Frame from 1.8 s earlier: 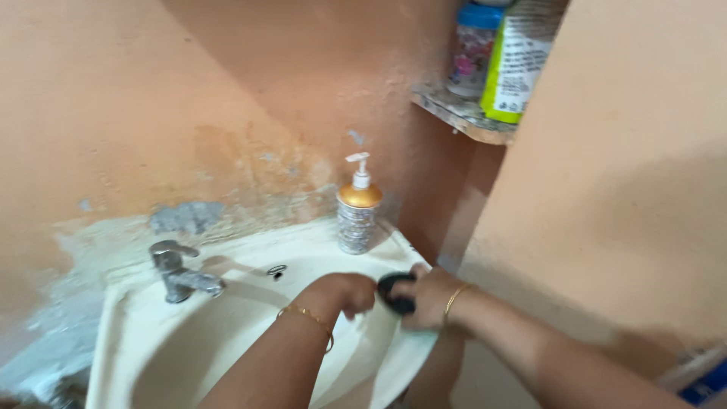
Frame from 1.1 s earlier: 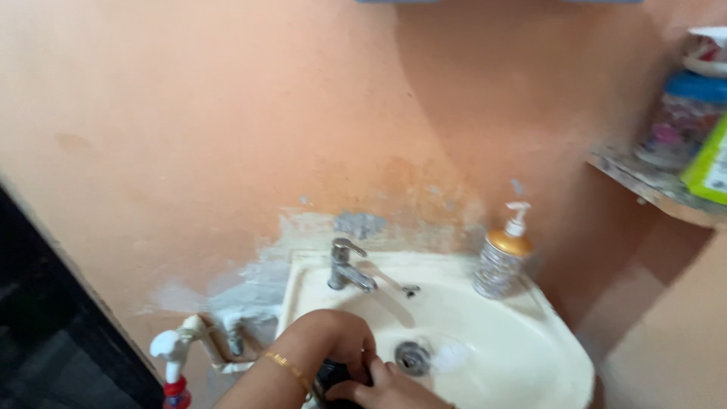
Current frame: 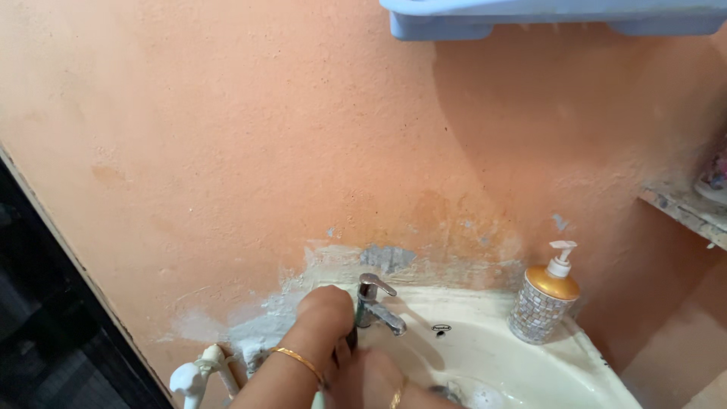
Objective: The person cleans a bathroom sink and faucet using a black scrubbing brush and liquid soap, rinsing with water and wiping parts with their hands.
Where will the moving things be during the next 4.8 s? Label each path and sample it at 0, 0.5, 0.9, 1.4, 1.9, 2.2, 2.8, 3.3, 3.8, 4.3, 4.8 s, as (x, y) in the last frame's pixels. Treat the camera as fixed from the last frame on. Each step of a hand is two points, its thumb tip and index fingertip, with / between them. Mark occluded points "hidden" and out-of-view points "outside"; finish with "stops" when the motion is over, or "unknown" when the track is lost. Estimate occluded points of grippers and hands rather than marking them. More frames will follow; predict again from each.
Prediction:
black scrubbing brush with green bristles: (348, 336) (336, 350) (336, 354) (336, 317) outside outside outside (422, 405) outside (397, 390) (397, 390)
left hand: (340, 329)/(339, 322) (331, 324)/(333, 320) (337, 320)/(336, 317) (319, 308)/(324, 286) (323, 389)/(319, 386) (352, 389)/(339, 388) (380, 397)/(369, 381) (383, 385)/(369, 367) (360, 309)/(350, 300) (376, 293)/(364, 286) (355, 305)/(358, 315)
right hand: (334, 373)/(335, 353) (317, 376)/(315, 351) (316, 373)/(312, 338) (308, 359)/(330, 329) outside outside outside/(469, 403) outside/(433, 397) outside/(409, 392) (389, 366)/(393, 364) (403, 332)/(397, 341)

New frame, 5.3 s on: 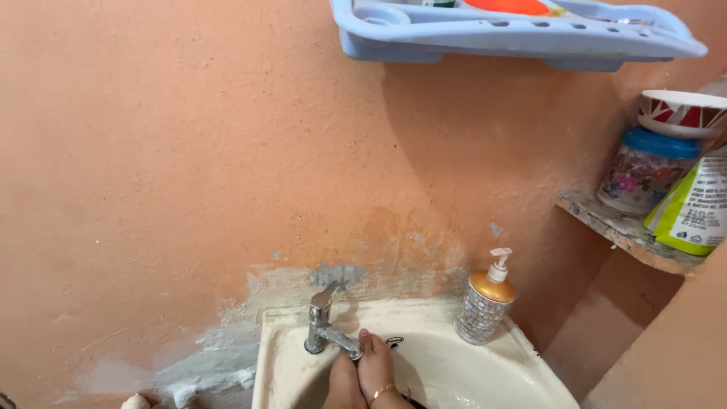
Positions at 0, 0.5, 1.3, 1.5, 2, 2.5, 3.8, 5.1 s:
left hand: (348, 338)/(366, 339) (339, 353)/(358, 351) (346, 361)/(355, 358) (341, 354)/(354, 357) (353, 352)/(361, 351) (351, 347)/(362, 356) (358, 363)/(372, 361) (402, 277)/(412, 274)
right hand: (362, 330)/(355, 349) (358, 333)/(360, 343) (358, 338)/(345, 345) (378, 343)/(365, 343) (397, 318)/(393, 319) (378, 327)/(367, 325) (385, 358)/(380, 360) (431, 270)/(425, 270)

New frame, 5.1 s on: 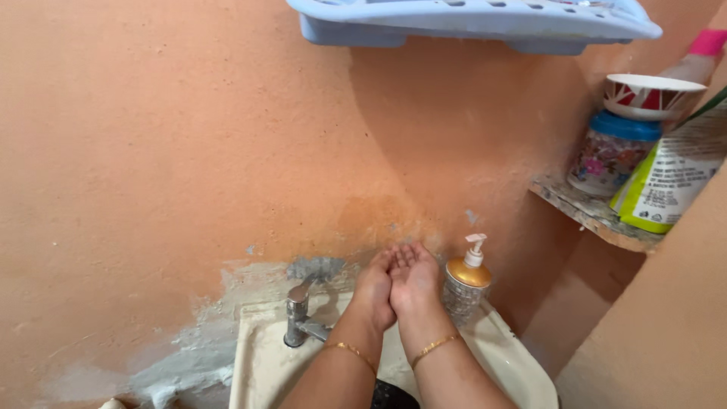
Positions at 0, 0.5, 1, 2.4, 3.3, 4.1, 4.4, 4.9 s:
silver and gold soap dispenser: (465, 286) (465, 286) (465, 286) (465, 286) (465, 286) (431, 309) (426, 356) (370, 393)
left hand: (388, 257)/(397, 254) (334, 332)/(348, 331) (325, 327)/(339, 323) (315, 328)/(323, 324) (432, 296)/(432, 298) (448, 318)/(422, 280) (443, 370)/(426, 318) (382, 401)/(376, 349)
right hand: (417, 250)/(410, 251) (365, 333)/(354, 330) (355, 328)/(345, 323) (351, 329)/(339, 325) (513, 243)/(509, 240) (480, 314)/(507, 298) (444, 323)/(462, 295) (393, 354)/(385, 327)

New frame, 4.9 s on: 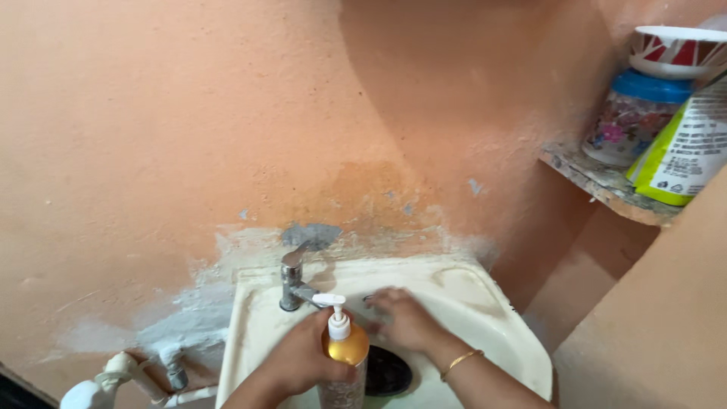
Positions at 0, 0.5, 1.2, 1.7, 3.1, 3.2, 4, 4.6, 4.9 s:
silver and gold soap dispenser: (343, 369) (348, 363) (350, 349) (367, 353) (368, 337) (372, 340) (388, 290) (387, 287) (384, 284)
left hand: (353, 377)/(352, 326) (363, 351)/(326, 327) (319, 317)/(322, 313) (328, 320)/(316, 325) (435, 288)/(411, 248) (411, 336)/(367, 280) (389, 270)/(350, 264) (370, 252)/(384, 258) (377, 245)/(392, 252)
right hand: (375, 331)/(367, 304) (368, 346)/(368, 325) (360, 298)/(351, 305) (384, 256)/(374, 264) (591, 136)/(571, 126) (496, 235)/(473, 231) (411, 312)/(410, 283) (391, 319)/(391, 276) (390, 309)/(394, 262)

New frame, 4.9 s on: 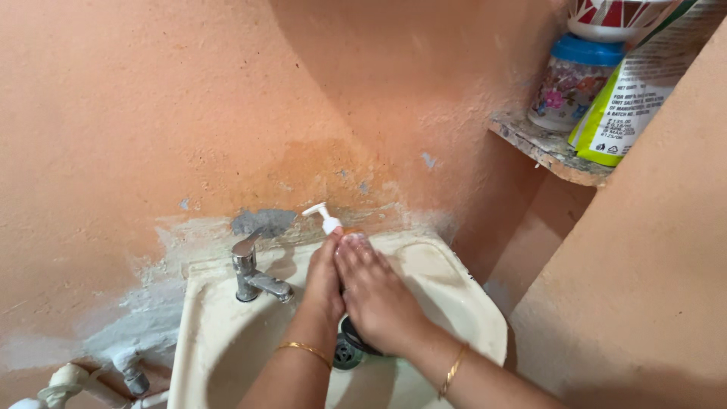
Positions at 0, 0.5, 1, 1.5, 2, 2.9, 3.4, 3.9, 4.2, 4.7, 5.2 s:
silver and gold soap dispenser: (345, 267) (357, 288) (343, 296) (368, 320) (325, 323) (322, 350) (331, 340) (314, 354) (315, 352) (312, 351) (313, 346)
left hand: (336, 228)/(354, 235) (359, 243)/(359, 250) (337, 250)/(346, 253) (375, 281)/(344, 254) (307, 279)/(319, 292) (316, 279)/(324, 293) (339, 283)/(330, 287) (289, 294)/(305, 299) (287, 297)/(296, 302) (279, 292)/(296, 297) (286, 299)/(303, 303)
right hand: (351, 291)/(352, 244) (341, 304)/(379, 247) (346, 309)/(356, 268) (354, 240)/(352, 246) (317, 293)/(339, 283) (319, 285)/(325, 283) (341, 290)/(347, 295) (303, 283)/(309, 295) (283, 302)/(287, 312) (293, 328)/(292, 305) (291, 303)/(297, 302)

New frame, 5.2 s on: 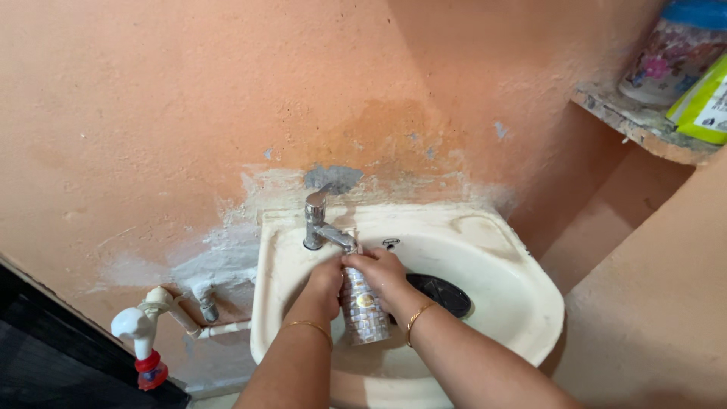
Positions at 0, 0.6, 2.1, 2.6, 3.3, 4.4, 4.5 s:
silver and gold soap dispenser: (362, 300) (363, 288) (370, 282) (388, 313) (381, 318) (362, 297) (359, 301)
left hand: (341, 254)/(355, 260) (350, 261)/(357, 282) (353, 265)/(371, 273) (353, 242)/(363, 251) (339, 255)/(348, 256) (342, 255)/(350, 265) (341, 254)/(350, 265)
right hand: (347, 257)/(351, 258) (381, 239)/(367, 259) (388, 221)/(391, 235) (357, 246)/(372, 259) (335, 265)/(332, 267) (362, 249)/(361, 256) (348, 263)/(346, 272)

